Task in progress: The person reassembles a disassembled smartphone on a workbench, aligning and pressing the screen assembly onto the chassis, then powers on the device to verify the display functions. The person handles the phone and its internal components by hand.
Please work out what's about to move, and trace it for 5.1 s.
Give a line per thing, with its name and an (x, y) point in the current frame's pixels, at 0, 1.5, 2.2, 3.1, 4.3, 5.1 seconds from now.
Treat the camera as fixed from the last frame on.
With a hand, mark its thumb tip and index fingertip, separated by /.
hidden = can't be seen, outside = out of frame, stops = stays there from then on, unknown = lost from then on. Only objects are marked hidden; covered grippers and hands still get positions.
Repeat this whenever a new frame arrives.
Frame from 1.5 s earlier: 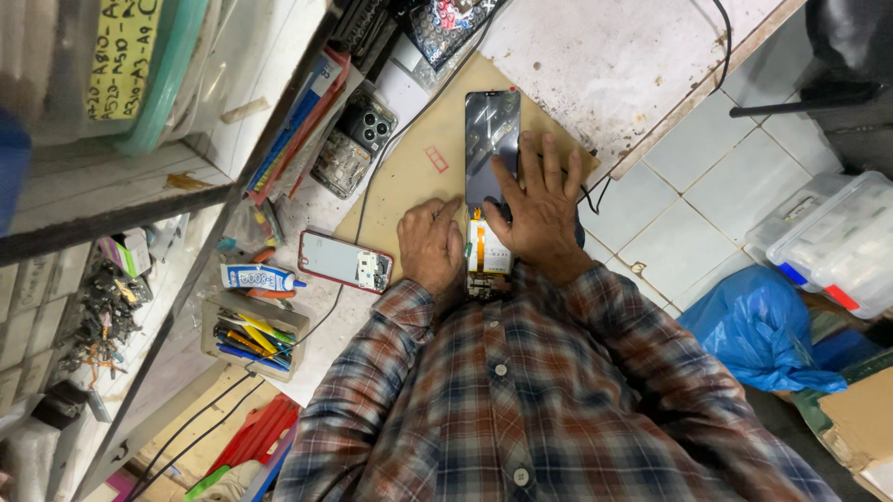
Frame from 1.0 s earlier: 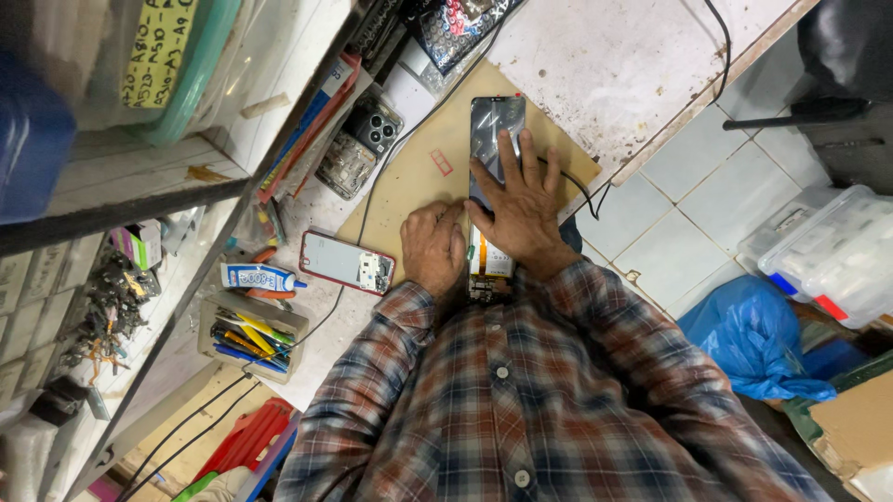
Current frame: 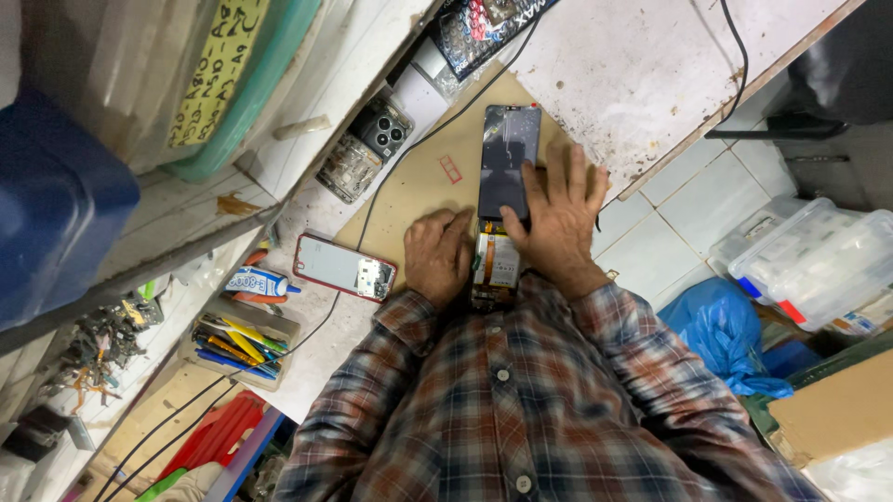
left hand: (465, 237)/(468, 209) (466, 234)/(469, 207) (466, 234)/(470, 204) (461, 238)/(466, 208) (462, 212)/(469, 179) (464, 201)/(468, 185)
right hand: (504, 210)/(528, 168) (513, 208)/(524, 178) (521, 228)/(526, 214) (524, 179)/(528, 139) (509, 214)/(512, 183) (528, 201)/(526, 186)

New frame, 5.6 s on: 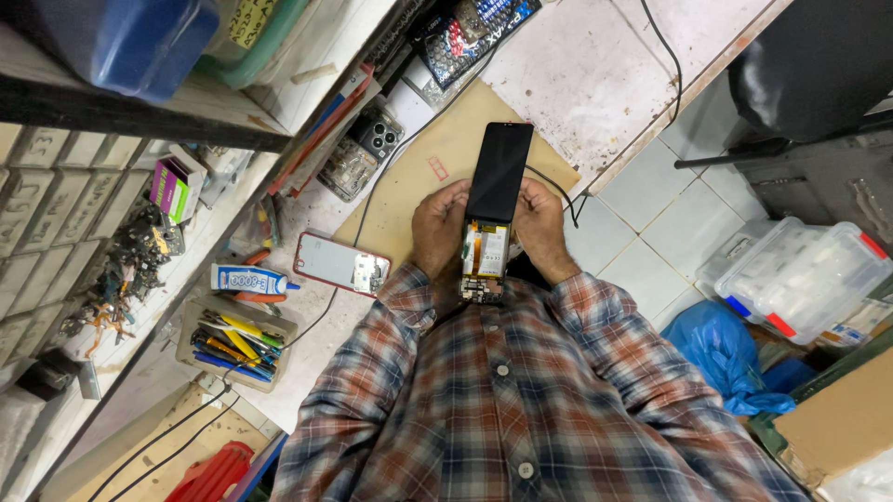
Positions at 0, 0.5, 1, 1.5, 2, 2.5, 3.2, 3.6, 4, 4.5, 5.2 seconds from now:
right hand: (502, 194)/(496, 185) (520, 191)/(510, 173) (521, 196)/(515, 177) (520, 196)/(513, 177) (521, 195)/(513, 175) (520, 194)/(513, 175) (520, 194)/(512, 175) (520, 194)/(513, 176) (507, 193)/(509, 160) (491, 181)/(503, 158) (484, 183)/(502, 159)

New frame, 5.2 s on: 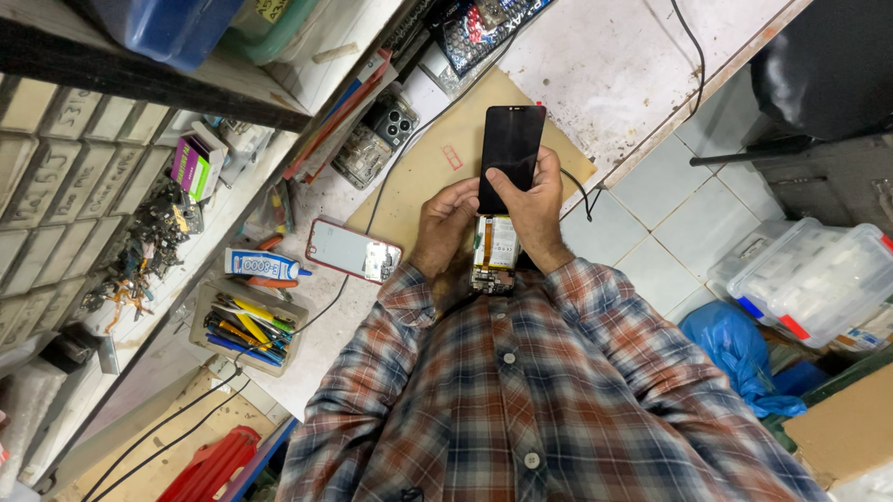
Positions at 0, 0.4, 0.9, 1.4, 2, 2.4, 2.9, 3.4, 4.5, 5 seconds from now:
left hand: (475, 201)/(483, 182) (475, 201)/(483, 181) (474, 202)/(482, 181) (475, 203)/(482, 182) (477, 201)/(486, 181) (475, 192)/(485, 173) (464, 185)/(465, 172) (447, 209)/(457, 214) (445, 205)/(456, 199) (447, 201)/(457, 194)
right hand: (494, 173)/(514, 149) (530, 176)/(519, 144) (524, 182)/(520, 148) (534, 174)/(527, 143) (535, 174)/(525, 145) (533, 169)/(533, 144) (525, 196)/(519, 168) (519, 193)/(524, 163) (530, 163)/(540, 121) (528, 211)/(529, 179)

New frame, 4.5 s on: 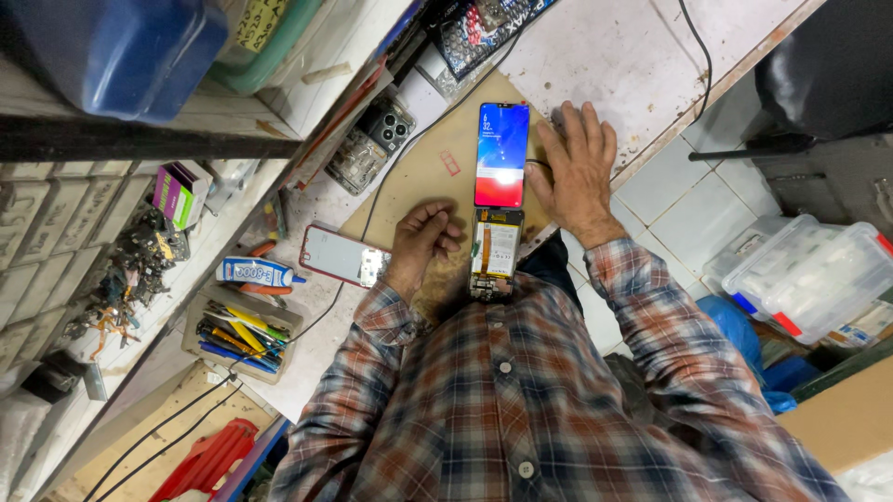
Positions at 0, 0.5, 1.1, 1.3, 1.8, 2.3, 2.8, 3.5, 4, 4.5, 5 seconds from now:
right hand: (528, 173)/(539, 131) (526, 221)/(528, 189) (532, 149)/(549, 105) (544, 146)/(556, 107) (545, 139)/(552, 104) (532, 161)/(530, 127) (521, 237)/(524, 203) (522, 233)/(526, 200) (525, 230)/(528, 198) (526, 220)/(533, 188) (533, 239)/(541, 212)

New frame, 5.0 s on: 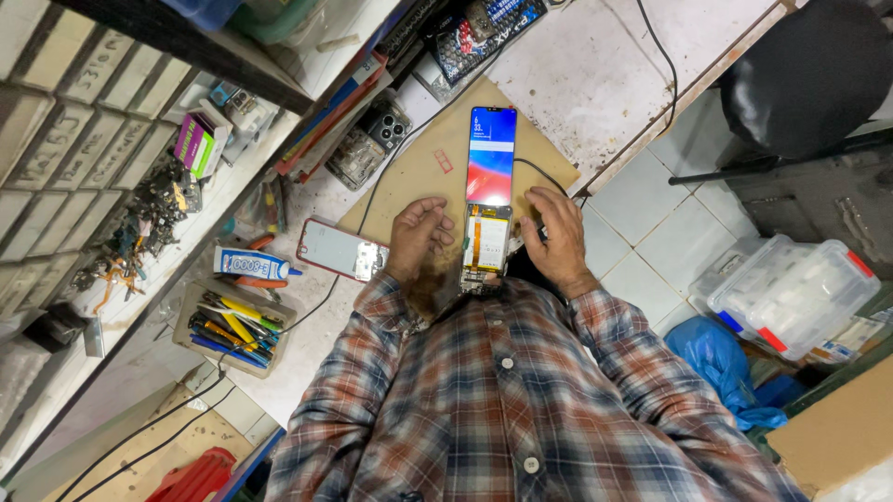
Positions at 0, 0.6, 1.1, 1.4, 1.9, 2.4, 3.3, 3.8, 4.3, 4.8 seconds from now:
left hand: (438, 211)/(445, 205) (458, 204)/(465, 180) (456, 205)/(460, 180) (445, 219)/(442, 194) (525, 318)/(529, 305) (521, 324)/(517, 308) (494, 286)/(465, 229) (489, 302)/(471, 245) (485, 293)/(463, 245) (473, 285)/(451, 240)
right hand: (524, 220)/(531, 193) (522, 209)/(524, 181) (524, 211)/(527, 179) (524, 213)/(527, 180) (518, 204)/(517, 173) (509, 209)/(505, 180) (518, 245)/(526, 210) (518, 259)/(521, 245) (502, 262)/(506, 247) (511, 244)/(511, 231)

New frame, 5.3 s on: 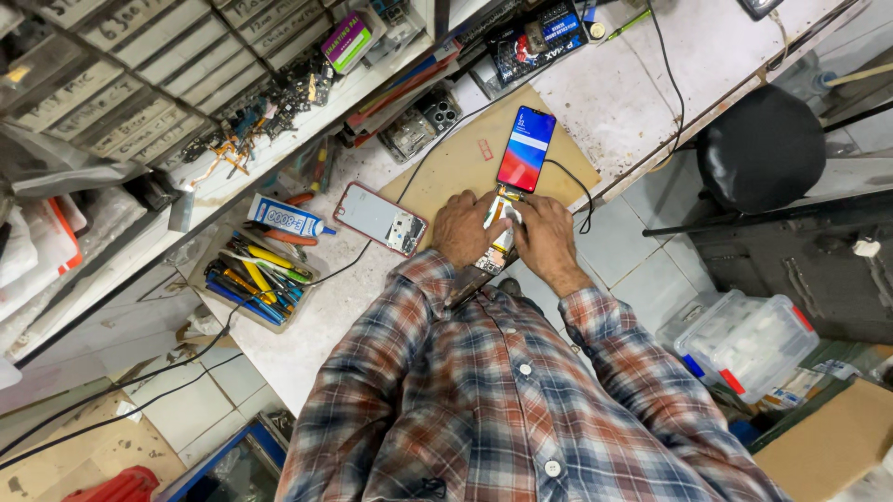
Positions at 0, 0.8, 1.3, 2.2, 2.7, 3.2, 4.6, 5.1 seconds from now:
smartphone screen panel: (526, 149) (526, 149) (544, 145) (528, 145) (528, 145) (528, 145) (528, 145) (531, 126)
open phone chassis with battery: (500, 230) (494, 229) (508, 230) (506, 237) (506, 237) (506, 237) (495, 212) (497, 205)
left hand: (507, 224)/(493, 192) (497, 235)/(473, 200) (489, 262)/(476, 226) (364, 243)/(333, 215) (126, 445)/(104, 496) (475, 328)/(470, 307) (476, 183)/(475, 152) (482, 180)/(491, 147)
right hand: (517, 228)/(517, 204) (521, 222)/(515, 194) (512, 216)/(498, 195) (551, 248)/(544, 210) (544, 251)/(541, 212) (527, 295)/(519, 268) (529, 187)/(532, 172) (528, 190)/(534, 172)

